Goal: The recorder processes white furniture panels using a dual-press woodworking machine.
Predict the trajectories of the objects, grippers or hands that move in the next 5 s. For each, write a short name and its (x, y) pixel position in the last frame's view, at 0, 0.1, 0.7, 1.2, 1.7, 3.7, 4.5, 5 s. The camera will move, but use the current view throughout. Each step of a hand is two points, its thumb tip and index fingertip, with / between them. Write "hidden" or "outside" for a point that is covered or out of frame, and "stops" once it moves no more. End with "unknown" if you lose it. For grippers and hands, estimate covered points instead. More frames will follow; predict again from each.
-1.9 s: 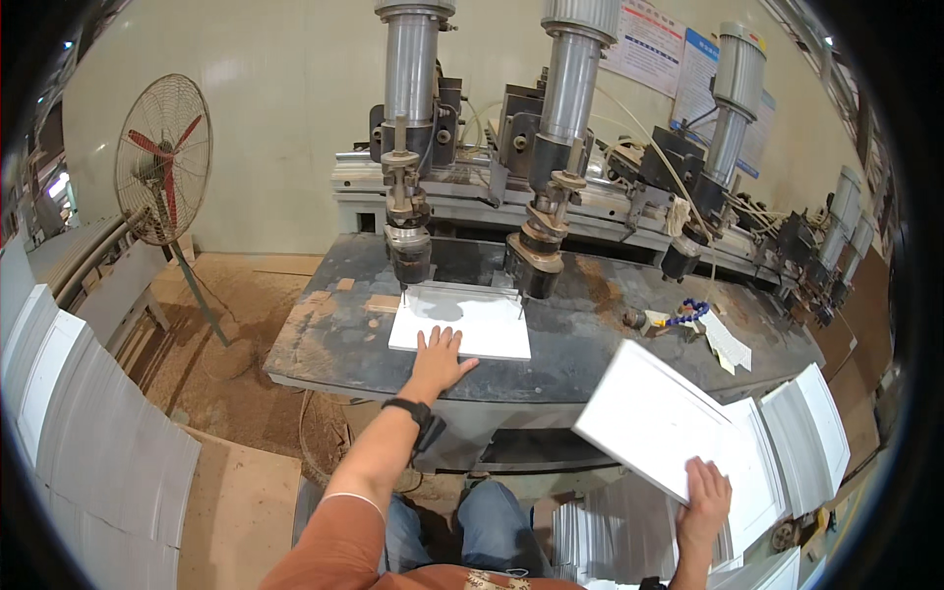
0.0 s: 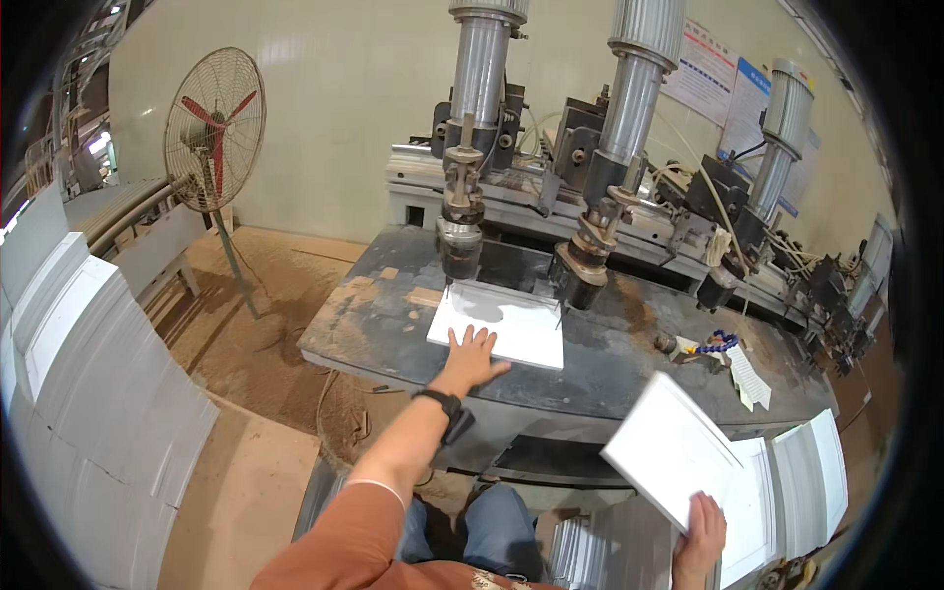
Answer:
white furniture panel: (499, 324) (504, 328) (315, 411) (83, 299) (69, 310) hidden hidden hidden
white furniture panel: (674, 450) (652, 434) (506, 321) (497, 330) (496, 330) (496, 330) hidden hidden
white furniture panel: (749, 509) (749, 509) (749, 509) (749, 509) (749, 509) (749, 509) (480, 412) (127, 301)
white furniture panel: hidden hidden hidden hidden hidden (745, 486) (549, 357) (507, 321)
left hand: (512, 367)/(500, 337) (520, 375)/(500, 342) (272, 451)/(289, 435) (85, 320)/(81, 299) (166, 318)/(146, 290) (184, 313)/(167, 287) (422, 449)/(442, 437) (127, 350)/(136, 321)
right hand: (699, 534)/(705, 507) (691, 505)/(691, 481) (532, 365)/(536, 345) (541, 372)/(544, 347) unknown

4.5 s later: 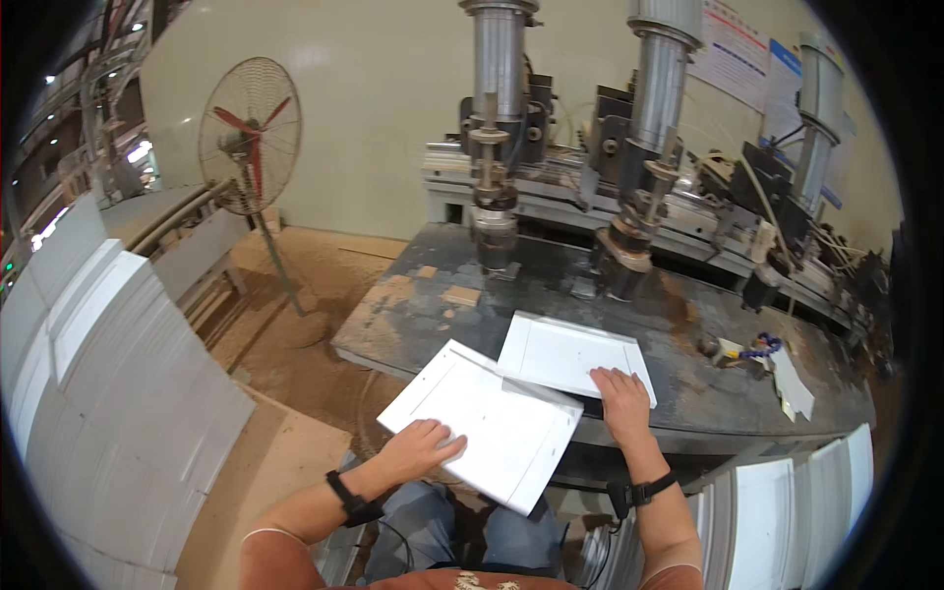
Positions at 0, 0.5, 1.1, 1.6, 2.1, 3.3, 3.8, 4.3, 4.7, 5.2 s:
white furniture panel: (481, 423) (124, 318) (85, 302) (97, 293) hidden hidden hidden hidden hidden hidden
white furniture panel: (575, 358) (534, 321) (531, 329) (527, 326) (430, 440) (82, 295) hidden hidden hidden hidden
white furniture panel: (763, 524) (763, 524) (763, 524) (683, 473) (546, 338) (526, 326) (526, 326) (526, 326) (541, 321) (403, 513)
white furniture panel: hidden hidden hidden (751, 527) (751, 527) (751, 527) (751, 527) (768, 548) (677, 486) (536, 338)
left hand: (440, 452)/(461, 440) (146, 354)/(153, 327) (114, 311)/(98, 293) (531, 368)/(522, 337) (386, 465)/(414, 452) (213, 490)/(190, 480) (305, 477)/(287, 470) (467, 403)/(466, 396) (542, 361)/(523, 331) (371, 545)/(382, 528)
right hand: (604, 395)/(597, 374) (556, 366)/(562, 339) (729, 505)/(764, 474) (694, 550)/(700, 523) (571, 383)/(572, 360) (561, 444)/(562, 420) (497, 481)/(494, 455) (695, 576)/(739, 559) (692, 558)/(695, 532) (586, 379)/(587, 359)

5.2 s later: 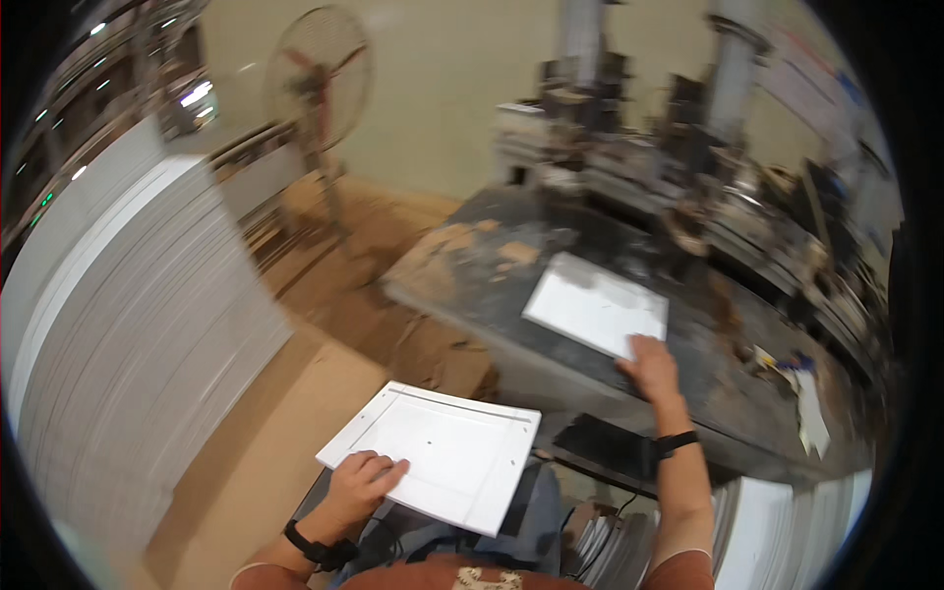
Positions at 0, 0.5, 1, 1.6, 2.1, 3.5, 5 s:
white furniture panel: (435, 451) (256, 434) (264, 429) (264, 429) (264, 429) hidden hidden
white furniture panel: (597, 305) (583, 293) (586, 293) (582, 297) (363, 446) (269, 420) (286, 412)
white furniture panel: (758, 531) (758, 531) (758, 531) (653, 380) (596, 290) (588, 298) (597, 289)
white furniture panel: hidden hidden hidden (742, 543) (742, 543) (742, 543) (678, 457)
left hand: (393, 480)/(408, 464) (273, 470)/(265, 447) (359, 440)/(343, 412) (584, 358)/(582, 325) (331, 489)/(345, 468) (316, 445)/(298, 420) (573, 320)/(568, 292)
right hand: (635, 360)/(639, 340) (621, 348)/(629, 322) outside/(740, 582) (693, 462)/(698, 434) (627, 343)/(637, 323) (738, 555)/(756, 546) (677, 528)/(680, 502)

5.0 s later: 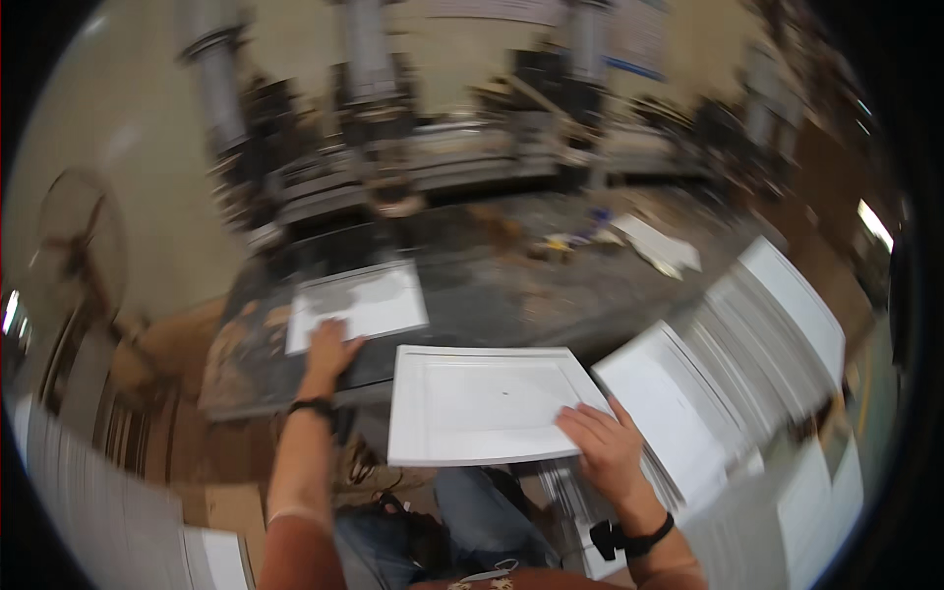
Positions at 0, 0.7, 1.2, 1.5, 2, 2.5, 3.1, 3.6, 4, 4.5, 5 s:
white furniture panel: (357, 305) (287, 545) (220, 584) (214, 581) (216, 584) (216, 584) hidden hidden hidden hidden hidden
white furniture panel: (499, 403) (367, 304) (355, 319) (355, 319) (354, 312) (325, 474) (212, 588) (212, 583) (212, 583) (212, 583) hidden
white furniture panel: (671, 406) (671, 406) (671, 406) (671, 406) (532, 392) (383, 316) (351, 316) (355, 311) (356, 313) (306, 505) (208, 587)
white furniture panel: hidden hidden hidden hidden (675, 407) (675, 407) (675, 407) (675, 407) (543, 395) (386, 316) (362, 306)
left hand: (364, 342)/(346, 322) outside/(291, 572) outside (271, 585)/(238, 571) (389, 347)/(370, 323) (326, 515)/(332, 491) outside (270, 552)/(235, 536) (386, 352)/(365, 327) (303, 547)/(303, 524) outside
right hand: (579, 444)/(558, 425) (424, 326)/(415, 306) (446, 348)/(432, 315) (658, 426)/(688, 385) (628, 446)/(614, 421) (448, 336)/(435, 318) (427, 341)/(421, 320) (675, 465)/(698, 420) (629, 452)/(616, 425) (444, 342)/(435, 322) (421, 334)/(415, 313)

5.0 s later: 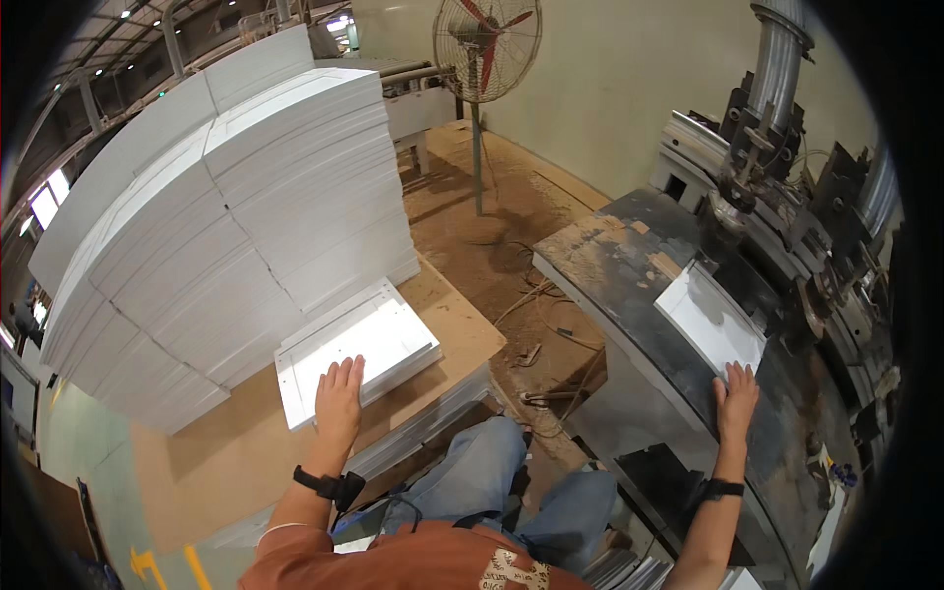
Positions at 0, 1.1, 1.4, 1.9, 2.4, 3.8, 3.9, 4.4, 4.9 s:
white furniture panel: (357, 351) (372, 331) (372, 331) (372, 331) hidden hidden hidden hidden hidden
white furniture panel: (711, 322) (704, 342) (618, 411) (382, 361) (361, 340) (356, 304) (356, 304) hidden hidden
white furniture panel: hidden (737, 490) (727, 374) (714, 319) (712, 331) (416, 370) (373, 355) (363, 341) (363, 343)
white furniture panel: hidden outside outside outside outside (713, 320) (716, 323) (712, 330) (708, 321)
white furniture panel: hidden hidden hidden hidden hidden outside outside outside (750, 552)
left hand: (357, 391)/(359, 361) (676, 386)/(684, 357) (557, 422)/(587, 422) (362, 408)/(374, 383) (378, 394)/(369, 357) (367, 417)/(386, 395) (350, 400)/(361, 372) (376, 392)/(363, 352) (687, 366)/(694, 336)
right hand: (719, 389)/(731, 371) (711, 569)/(726, 547) (728, 430)/(737, 408) (718, 376)/(738, 359) (733, 532)/(761, 514) (709, 371)/(724, 354) (714, 372)/(731, 353) (706, 583)/(749, 566) outside

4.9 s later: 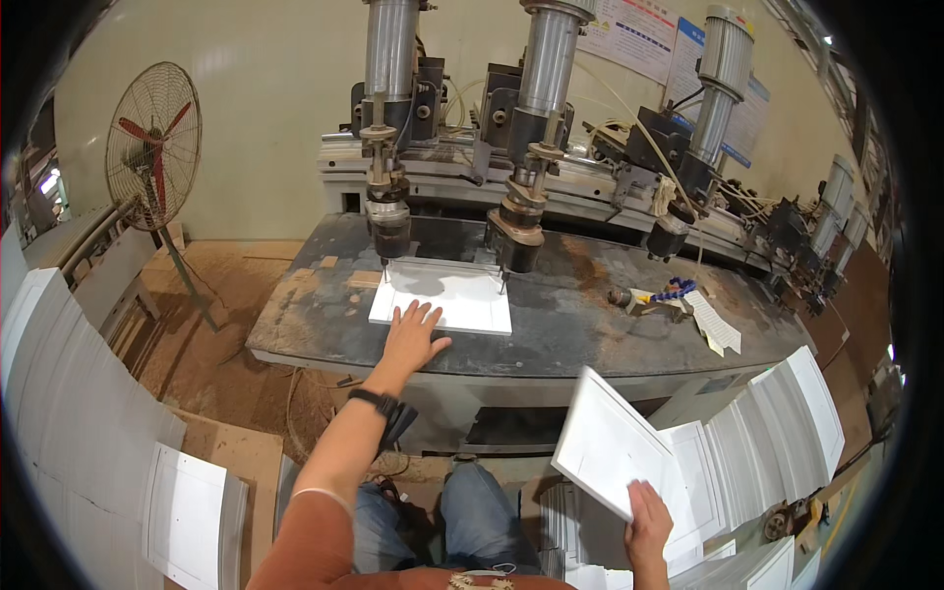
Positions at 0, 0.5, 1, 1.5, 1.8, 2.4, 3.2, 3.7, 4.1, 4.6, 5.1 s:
white furniture panel: (441, 296) (395, 432) (196, 522) (191, 512) (189, 510) (189, 510) hidden hidden hidden hidden hidden
white furniture panel: (615, 447) (470, 318) (449, 292) (454, 298) (454, 298) (421, 405) (178, 525) (189, 503) (189, 503) (189, 503) hidden
white furniture panel: (689, 479) (689, 479) (689, 479) (689, 479) (671, 482) (479, 319) (446, 298) (446, 298) (445, 299) (370, 471) (184, 517)
white furniture panel: hidden hidden hidden hidden hidden (679, 482) (679, 482) (679, 482) (610, 424) (460, 316) (450, 291)
left hand: (447, 345)/(436, 317) (363, 470)/(375, 451) (220, 569)/(205, 543) (235, 539)/(196, 522) (377, 423)/(365, 397) (394, 448)/(402, 429) (236, 556)/(199, 535) (297, 484)/(277, 457) (448, 338)/(430, 312) (333, 501)/(351, 487) (203, 558)/(185, 533)
right hand: (637, 514)/(635, 486) (501, 354)/(499, 329) (474, 330)/(477, 305) (631, 453)/(650, 418) (644, 541)/(666, 502) (517, 349)/(508, 331) (465, 363)/(458, 334) (639, 537)/(676, 503) (648, 489)/(646, 464) (494, 354)/(489, 330) (476, 331)/(480, 305)

